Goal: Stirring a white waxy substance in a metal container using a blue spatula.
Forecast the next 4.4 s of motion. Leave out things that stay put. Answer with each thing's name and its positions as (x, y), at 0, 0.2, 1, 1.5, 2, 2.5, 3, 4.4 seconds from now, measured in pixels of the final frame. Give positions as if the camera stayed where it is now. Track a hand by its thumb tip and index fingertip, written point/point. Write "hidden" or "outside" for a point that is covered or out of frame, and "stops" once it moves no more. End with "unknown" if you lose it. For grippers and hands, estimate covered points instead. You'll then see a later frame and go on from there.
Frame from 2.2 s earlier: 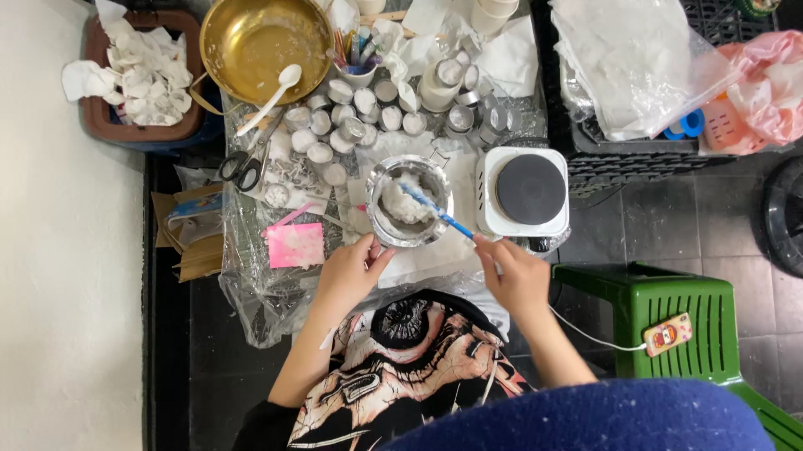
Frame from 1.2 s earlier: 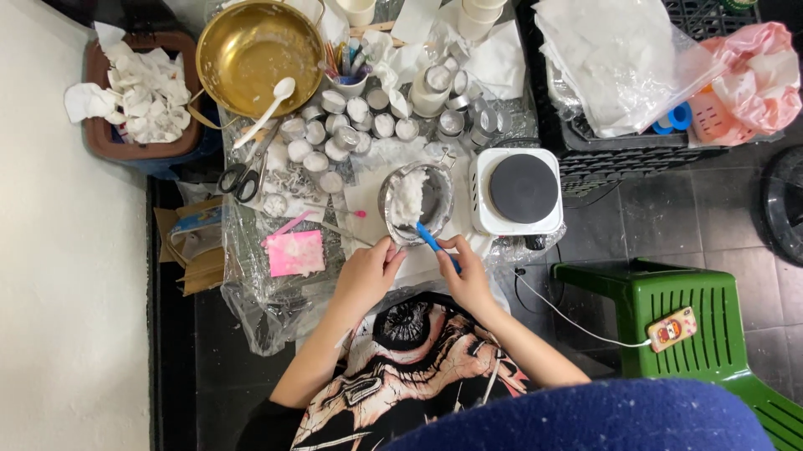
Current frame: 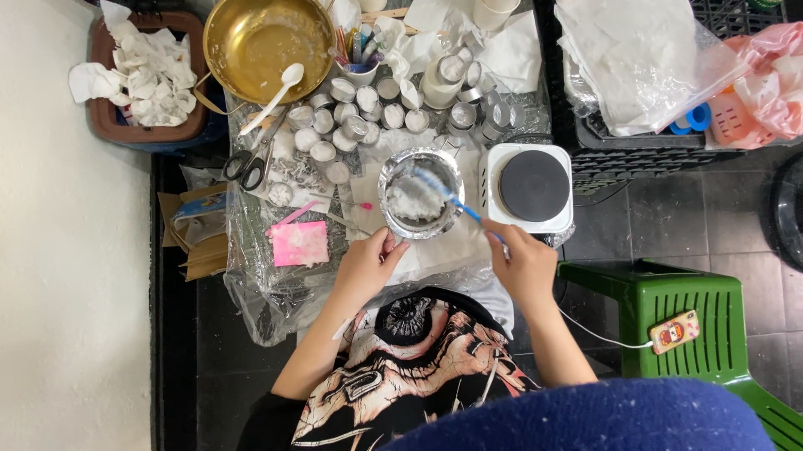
blue spatula: (459, 205) (463, 199) (440, 226) (456, 222) (442, 210) (460, 196) (461, 207) (476, 192)
left hand: (408, 246)/(386, 253) (408, 248)/(388, 253) (417, 244)/(402, 248) (404, 244)/(384, 253) (403, 246)/(383, 256) (398, 246)/(376, 251) (409, 242)/(391, 247) (397, 241)/(375, 245)
right hand: (489, 232)/(487, 222) (502, 226)/(495, 216) (449, 236)/(454, 235) (469, 239)/(467, 235) (463, 235)/(462, 225) (499, 220)/(487, 211) (486, 239)/(484, 224) (522, 215)/(499, 199)

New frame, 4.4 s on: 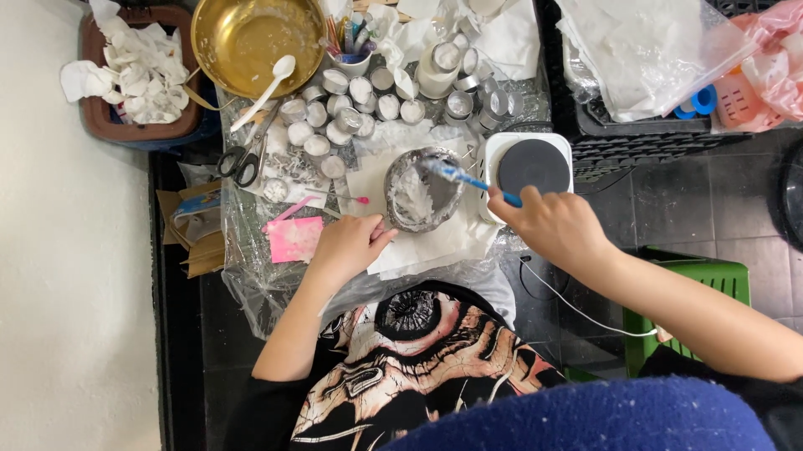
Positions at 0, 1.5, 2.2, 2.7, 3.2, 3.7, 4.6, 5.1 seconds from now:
blue spatula: (474, 183) (433, 237) (435, 213) (441, 201) (439, 204) (432, 206) (424, 215) (421, 211)
metal melting pot with white wax: (423, 190) (430, 191) (400, 191) stops
thin metal stirring spoon: (326, 210) (326, 210) (326, 210) (326, 210) (326, 210) (344, 219) (377, 197) (389, 202)
left hand: (395, 234)/(373, 239) (415, 243)/(397, 243) (390, 245)/(375, 251) (390, 243)/(372, 251) (394, 247)/(391, 248) (337, 211)/(339, 192) (369, 215)/(369, 206) (385, 216)/(382, 215)
right hand: (522, 205)/(498, 190) (447, 254)/(445, 252) (462, 239)/(462, 236) (465, 230)/(469, 219) (465, 231)/(471, 218) (465, 234)/(458, 228) (455, 239)/(446, 238) (447, 242)/(444, 237)

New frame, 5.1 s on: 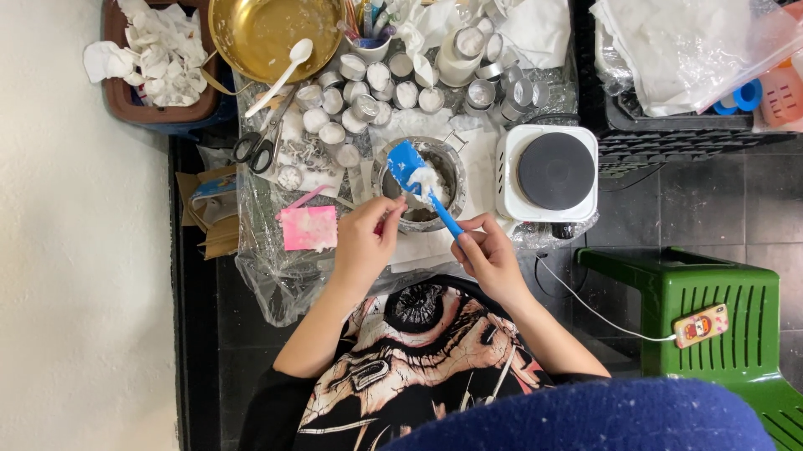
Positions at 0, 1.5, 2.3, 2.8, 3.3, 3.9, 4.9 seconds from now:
thin metal stirring spoon: (406, 194) (417, 191) (422, 205) (384, 175) (416, 194) (418, 199) (396, 177)
left hand: (400, 208)/(398, 206) (402, 211)/(403, 207) (409, 226)/(414, 215) (371, 198)/(375, 188) (405, 214)/(408, 207) (405, 215)/(408, 207) (380, 199)/(384, 189)
right hand: (462, 237)/(460, 231) (459, 231)/(446, 237) (464, 229)/(442, 235) (455, 239)/(439, 248) (455, 233)/(440, 241) (449, 240)/(437, 246) (463, 241)/(447, 251)

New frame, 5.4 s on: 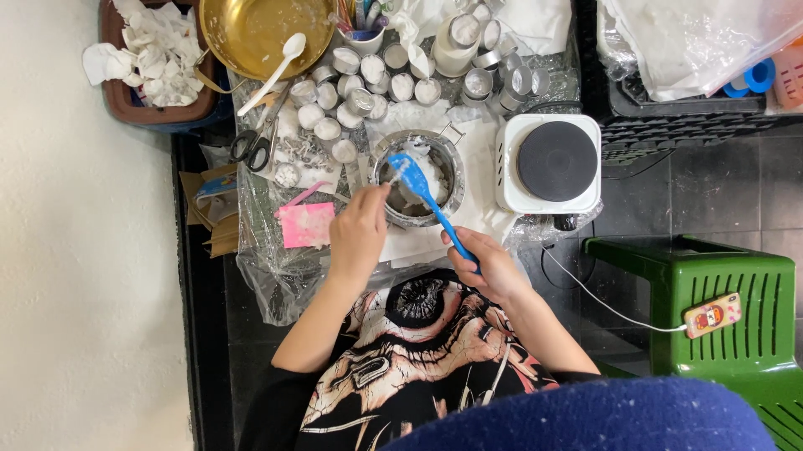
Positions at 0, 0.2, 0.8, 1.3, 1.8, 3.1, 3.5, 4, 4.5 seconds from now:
blue spatula: (437, 210) (435, 208) (437, 213) (437, 205) (443, 191) (443, 205) (465, 200) (457, 184) (456, 154)
thin metal stirring spoon: (397, 177) (415, 195) (380, 168) (411, 197) (397, 185) (404, 185) (350, 204) stops
left hand: (381, 198)/(386, 191) (400, 212)/(401, 208) (370, 190)/(370, 185) (392, 213)/(397, 204) (380, 206)/(383, 199) (384, 203)/(386, 192) (333, 192)/(329, 190) (396, 238)/(376, 226) (393, 242)/(373, 232)
right hand: (461, 232)/(447, 242) (459, 231)/(445, 242) (456, 235)/(453, 249) (455, 215)/(461, 235) (462, 209)/(458, 231) (456, 235)/(461, 226) (482, 230)/(491, 218) (520, 198)/(483, 179) (518, 163)/(473, 143)

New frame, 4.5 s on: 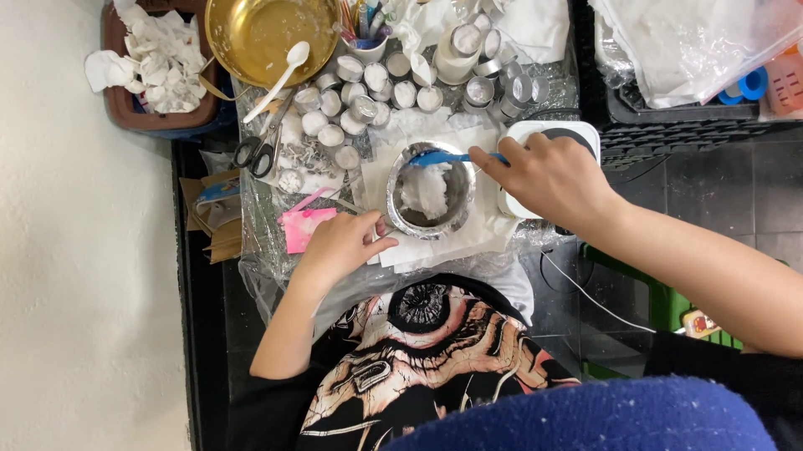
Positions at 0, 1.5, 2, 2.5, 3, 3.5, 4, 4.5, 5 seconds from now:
blue spatula: (459, 158) (482, 197) (462, 226) (439, 230) (427, 220) (439, 233) (445, 229) (445, 199) (455, 209)
metal melting pot with white wax: (430, 189) (450, 190) (449, 192) (443, 187) (437, 183) (429, 177) (442, 187) (431, 180) (427, 179)
left hand: (396, 245)/(376, 235) (411, 232)/(388, 231) (419, 240)/(395, 246) (417, 240)/(397, 240) (416, 238)/(397, 243) (409, 231)/(382, 240) (422, 244)/(404, 240) (408, 233)/(385, 237) (400, 229)/(374, 232)
right hand: (520, 167)/(476, 147) (532, 227)/(501, 192) (486, 240)/(473, 227) (453, 243)/(431, 247) (433, 223)/(430, 234) (448, 245)/(446, 263) (439, 219)/(442, 233) (456, 198)/(459, 215) (479, 280)/(436, 213)

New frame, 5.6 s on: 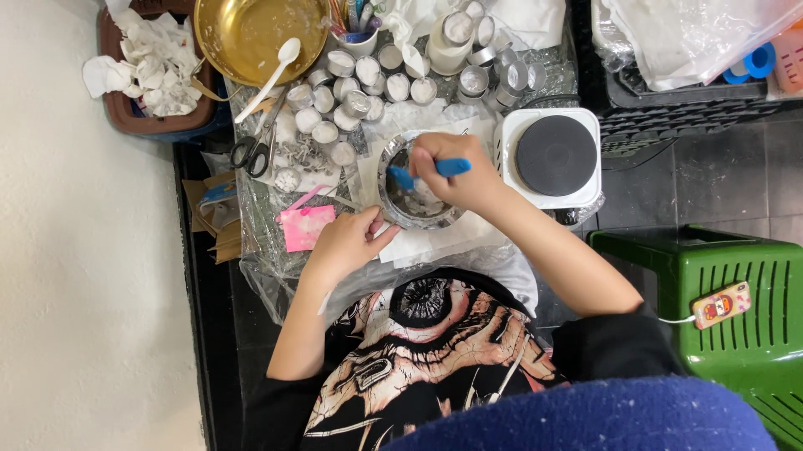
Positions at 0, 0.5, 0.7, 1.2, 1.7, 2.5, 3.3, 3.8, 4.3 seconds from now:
blue spatula: (429, 170) (406, 118) (404, 119) (417, 135) (422, 127) (479, 169) (491, 173) (484, 189) (477, 183)
right hand: (413, 152)/(423, 172) (392, 84)/(403, 107) (387, 87)/(397, 106) (397, 110)/(414, 131) (402, 101)/(423, 117) (463, 177)/(474, 169) (501, 134)/(488, 166) (501, 156)/(482, 183) (488, 151)/(471, 176)

